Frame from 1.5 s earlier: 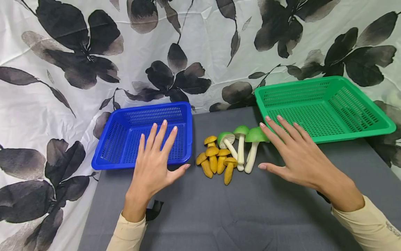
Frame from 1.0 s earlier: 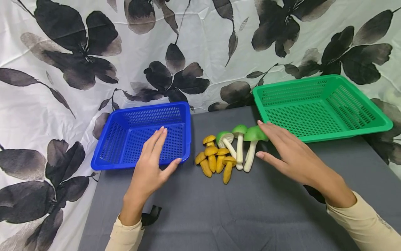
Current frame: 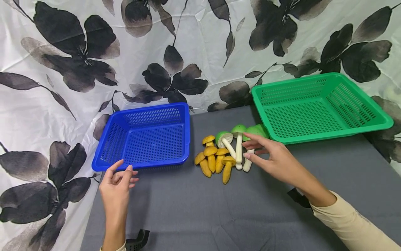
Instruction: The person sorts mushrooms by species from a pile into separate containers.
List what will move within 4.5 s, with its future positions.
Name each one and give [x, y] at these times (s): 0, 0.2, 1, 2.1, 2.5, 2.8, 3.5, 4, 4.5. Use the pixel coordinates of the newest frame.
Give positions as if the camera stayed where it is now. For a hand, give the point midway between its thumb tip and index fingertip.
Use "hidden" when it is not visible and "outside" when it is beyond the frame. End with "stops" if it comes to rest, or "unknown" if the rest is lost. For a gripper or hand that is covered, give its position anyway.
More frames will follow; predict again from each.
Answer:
yellow toy mushroom: [227, 169] [227, 169] [227, 169] [227, 171] [226, 172] [226, 171] [222, 162] [219, 157] [211, 154]
right hand: [248, 145] [245, 148] [235, 160] [231, 166] [229, 166] [229, 164] [226, 154] [222, 148] [213, 144]

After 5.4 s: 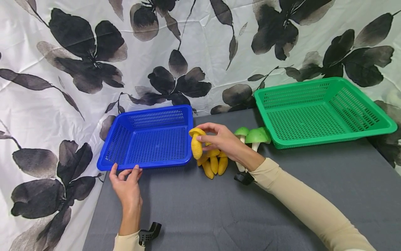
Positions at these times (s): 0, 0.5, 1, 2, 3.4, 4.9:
yellow toy mushroom: [197, 142] [188, 137] [181, 132] [176, 124] [181, 137] [181, 137]
right hand: [200, 134] [192, 128] [185, 124] [179, 116] [203, 120] [216, 149]

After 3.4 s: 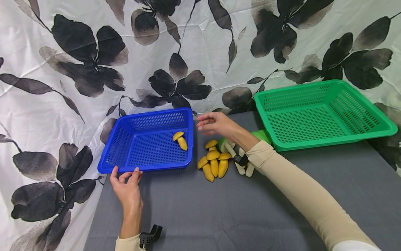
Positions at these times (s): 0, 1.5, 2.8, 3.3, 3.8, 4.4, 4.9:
yellow toy mushroom: [214, 164] [214, 164] [213, 164] [214, 164] [215, 159] [214, 158] [215, 155]
right hand: [202, 124] [216, 153] [215, 160] [216, 159] [217, 154] [216, 152] [217, 148]

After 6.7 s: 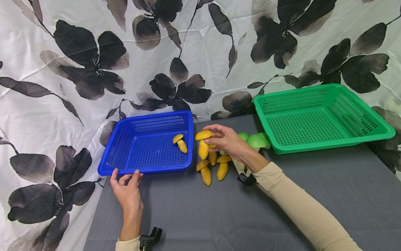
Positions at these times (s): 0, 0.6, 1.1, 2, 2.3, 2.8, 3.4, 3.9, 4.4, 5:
yellow toy mushroom: [204, 144] [196, 141] [192, 140] [181, 132] [179, 128] [174, 121] [140, 146] stops
right hand: [208, 135] [202, 132] [197, 130] [188, 123] [186, 121] [184, 116] [196, 121] [203, 134] [206, 145] [204, 156]

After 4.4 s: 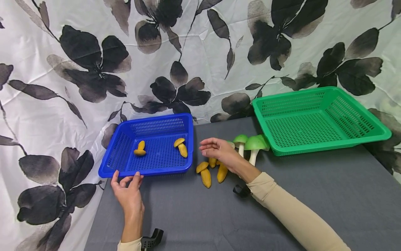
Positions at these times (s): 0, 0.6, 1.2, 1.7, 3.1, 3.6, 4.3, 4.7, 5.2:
yellow toy mushroom: [205, 174] [205, 174] [205, 174] [204, 177] [204, 177] [209, 168] [206, 155] [203, 149] [198, 146]
right hand: [206, 147] [205, 158] [206, 163] [206, 170] [207, 171] [212, 159] [211, 145] [207, 141] [203, 137]

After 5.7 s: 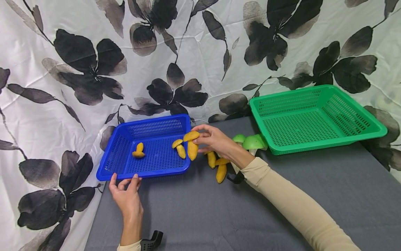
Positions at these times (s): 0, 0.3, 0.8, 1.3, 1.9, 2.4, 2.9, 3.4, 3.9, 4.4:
yellow toy mushroom: [192, 145] [191, 143] [185, 141] [180, 140] [177, 137] [173, 134] [170, 131] [141, 162] stops
right hand: [197, 136] [195, 134] [190, 133] [185, 132] [180, 129] [177, 127] [176, 123] [183, 125] [191, 128] [200, 133]

